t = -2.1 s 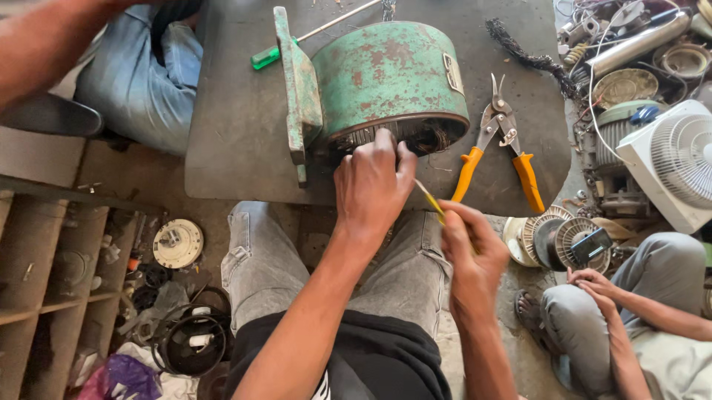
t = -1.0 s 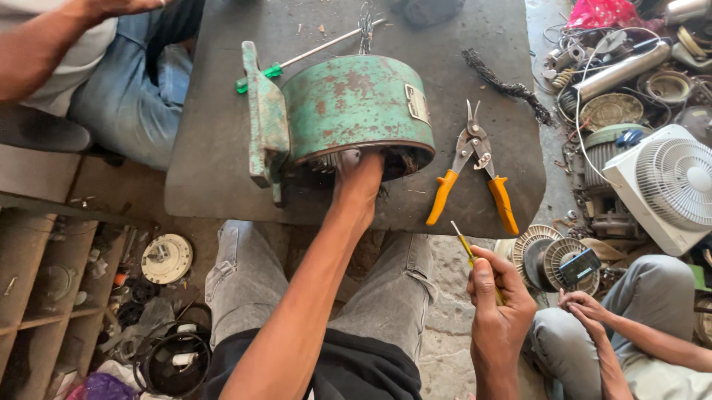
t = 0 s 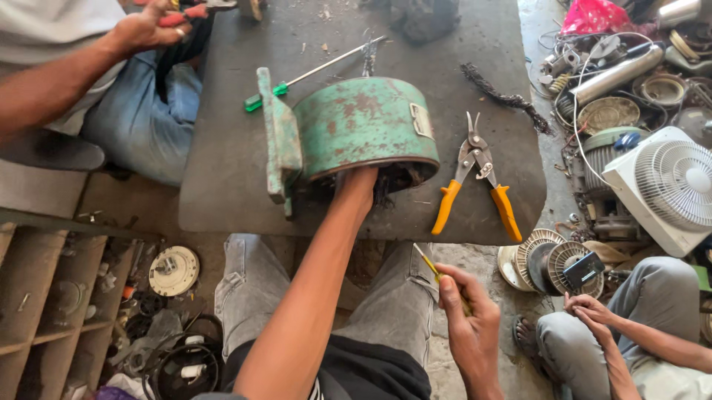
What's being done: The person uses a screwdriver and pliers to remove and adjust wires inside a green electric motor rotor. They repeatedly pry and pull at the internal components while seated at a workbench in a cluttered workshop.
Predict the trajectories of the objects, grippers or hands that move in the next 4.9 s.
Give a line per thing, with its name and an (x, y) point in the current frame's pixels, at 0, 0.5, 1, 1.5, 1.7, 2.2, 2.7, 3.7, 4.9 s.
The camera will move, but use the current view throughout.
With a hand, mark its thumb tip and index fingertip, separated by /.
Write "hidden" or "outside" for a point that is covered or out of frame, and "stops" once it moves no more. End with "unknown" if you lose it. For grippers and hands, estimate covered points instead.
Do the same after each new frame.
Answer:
green motor housing: (354, 136) (369, 124) (349, 119) (361, 127) (361, 131) (348, 128) (358, 121) (350, 124) (365, 125)
small yellow screwdriver: (439, 277) (429, 275) (394, 216) (390, 220) (397, 215) (377, 245) (425, 271) (426, 279) (415, 235)
left hand: (373, 137)/(364, 130) (388, 128)/(384, 120) (376, 196)/(355, 163) (377, 208)/(360, 170) (371, 211)/(363, 175) (367, 196)/(356, 177) (383, 179)/(376, 174) (370, 167)/(368, 153) (397, 147)/(392, 126)
right hand: (443, 282)/(439, 267) (428, 277)/(428, 260) (386, 210)/(396, 198) (379, 214)/(389, 205) (400, 213)/(399, 205) (371, 245)/(374, 230) (421, 271)/(424, 257) (423, 280)/(426, 266) (407, 236)/(416, 220)

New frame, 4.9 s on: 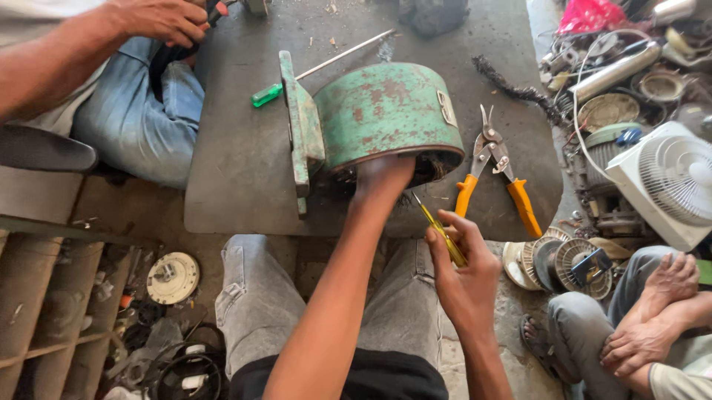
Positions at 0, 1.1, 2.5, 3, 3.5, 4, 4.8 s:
green motor housing: (378, 122) (376, 117) (373, 119) (385, 122) (375, 122) (357, 120) (377, 114)
small yellow screwdriver: (441, 232) (428, 214) (419, 205) (434, 261) (451, 273) (456, 283) (439, 208)
left hand: (412, 145)/(406, 124) (407, 200)/(387, 163) (397, 196)/(390, 161) (412, 190)/(401, 177) (396, 160)/(383, 158) (383, 140)/(375, 128) (411, 193)/(401, 157)
right hand: (433, 233)/(441, 217) (420, 209)/(428, 198) (424, 198)/(413, 191) (434, 261)/(428, 249) (453, 277)/(447, 264) (455, 285)/(450, 272) (431, 201)/(435, 190)

